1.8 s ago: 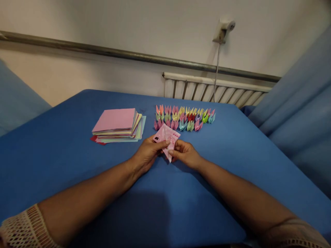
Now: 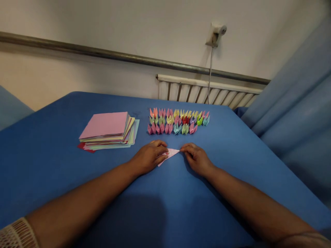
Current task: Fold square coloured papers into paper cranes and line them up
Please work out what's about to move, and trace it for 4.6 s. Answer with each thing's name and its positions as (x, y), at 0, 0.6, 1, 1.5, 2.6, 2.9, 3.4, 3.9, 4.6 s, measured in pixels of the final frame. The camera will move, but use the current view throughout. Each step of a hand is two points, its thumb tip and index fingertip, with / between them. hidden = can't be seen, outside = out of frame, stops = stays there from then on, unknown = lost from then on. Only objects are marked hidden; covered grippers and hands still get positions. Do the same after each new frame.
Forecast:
right hand: (186, 153)/(179, 151) (182, 162)/(174, 151) (182, 162)/(173, 150) (181, 161)/(177, 152) (183, 159)/(178, 152) (180, 159)/(176, 149) (175, 163)/(174, 148) (175, 165)/(173, 151) (177, 163)/(180, 147)

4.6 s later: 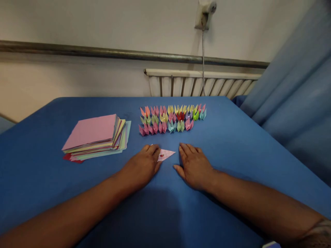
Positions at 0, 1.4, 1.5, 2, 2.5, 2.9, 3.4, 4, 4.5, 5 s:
pink patterned origami paper: (164, 155) (154, 158) (154, 158) (156, 157) (155, 155) (156, 158) (155, 156) (155, 156) (161, 155) (162, 156)
left hand: (162, 161)/(162, 153) (146, 174)/(162, 164) (145, 173)/(161, 165) (151, 163)/(157, 162) (153, 169)/(156, 169) (154, 158)/(153, 160) (154, 158)/(152, 158) (157, 160)/(155, 151) (148, 167)/(157, 151) (159, 174)/(165, 166)
right hand: (174, 166)/(176, 147) (162, 171)/(158, 154) (162, 171)/(158, 154) (162, 167)/(158, 153) (161, 165)/(157, 154) (163, 155)/(162, 155) (158, 164)/(163, 149) (158, 162)/(163, 151) (163, 155)/(165, 146) (172, 166)/(166, 158)

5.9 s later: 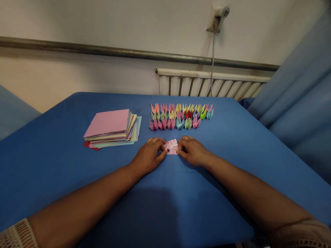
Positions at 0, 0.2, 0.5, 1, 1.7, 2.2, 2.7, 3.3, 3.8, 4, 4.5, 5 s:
pink patterned origami paper: (171, 147) (172, 147) (169, 146) (170, 145) (167, 148) (170, 153) (171, 154) (169, 161) stops
left hand: (167, 151)/(166, 151) (166, 153)/(171, 150) (165, 160)/(171, 154) (166, 158)/(171, 154) (168, 163)/(167, 158) (167, 160)/(167, 161) (169, 162)/(170, 160) (163, 156)/(167, 154) (157, 156)/(163, 145) (160, 157)/(163, 149) (167, 163)/(167, 162) (165, 158)/(163, 161)
right hand: (178, 151)/(181, 153) (178, 151)/(181, 153) (179, 151)/(176, 146) (179, 147)/(173, 145) (175, 156)/(171, 156) (175, 155)/(176, 156) (175, 156)/(168, 147) (172, 163)/(169, 157) (171, 168)/(162, 162) (171, 168)/(163, 161) (169, 160)/(169, 160) (171, 155)/(173, 155)

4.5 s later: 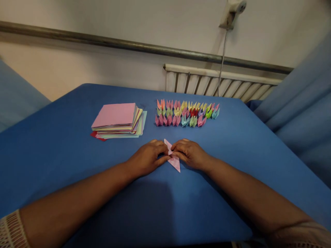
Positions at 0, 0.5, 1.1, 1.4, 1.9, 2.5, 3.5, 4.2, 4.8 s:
pink patterned origami paper: (172, 156) (172, 155) (172, 156) (172, 155) (171, 154) (171, 155) (169, 150) (175, 132) (172, 134)
left hand: (170, 158)/(170, 157) (168, 153)/(166, 156) (169, 152)/(171, 151) (166, 162)/(172, 154) (167, 170)/(172, 156) (167, 156)/(171, 154) (171, 144)/(169, 142) (168, 130)/(160, 120) (173, 131)/(175, 134)
right hand: (172, 155)/(172, 155) (174, 150)/(176, 151) (174, 149)/(174, 149) (177, 156)/(173, 154) (178, 158)/(173, 154) (177, 152)/(175, 149) (176, 147)/(175, 147) (182, 133)/(184, 137) (179, 137)/(179, 139)

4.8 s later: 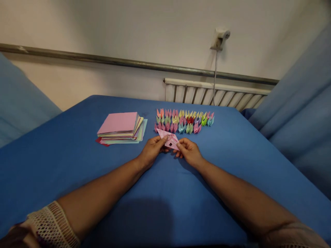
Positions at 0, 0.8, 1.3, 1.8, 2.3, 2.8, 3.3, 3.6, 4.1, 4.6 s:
pink patterned origami paper: (170, 140) (173, 143) (171, 139) (172, 138) (173, 138) (173, 143) (173, 147) (172, 149) (172, 151) (171, 152)
left hand: (170, 137)/(172, 140) (170, 139)/(163, 128) (172, 142)/(171, 134) (171, 141)/(169, 134) (173, 144)/(171, 135) (172, 144)/(170, 142) (169, 146)/(171, 137) (168, 146)/(170, 141) (170, 148)/(169, 148) (168, 146)/(166, 147)
right hand: (176, 143)/(176, 145) (180, 139)/(178, 148) (180, 142)/(176, 146) (178, 145)/(175, 146) (179, 142)/(175, 145) (174, 148)/(175, 141) (177, 151)/(172, 146) (176, 152)/(170, 143) stops

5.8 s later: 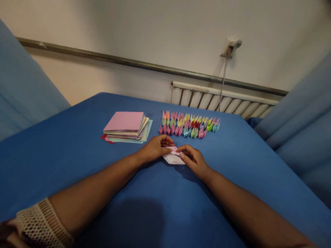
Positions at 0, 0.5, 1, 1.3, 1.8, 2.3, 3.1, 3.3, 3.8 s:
left hand: (174, 152)/(174, 145) (177, 152)/(176, 144) (174, 145)/(170, 143) (173, 140)/(172, 137) (175, 143)/(173, 140) (180, 149)/(175, 139) (182, 152)/(178, 151) (182, 153)/(177, 152) (183, 156)/(179, 154)
right hand: (180, 155)/(178, 153) (180, 149)/(182, 152) (180, 148)/(183, 151) (178, 151)/(181, 152) (179, 150)/(180, 155) (178, 151)/(181, 157) (184, 145)/(183, 151) stops

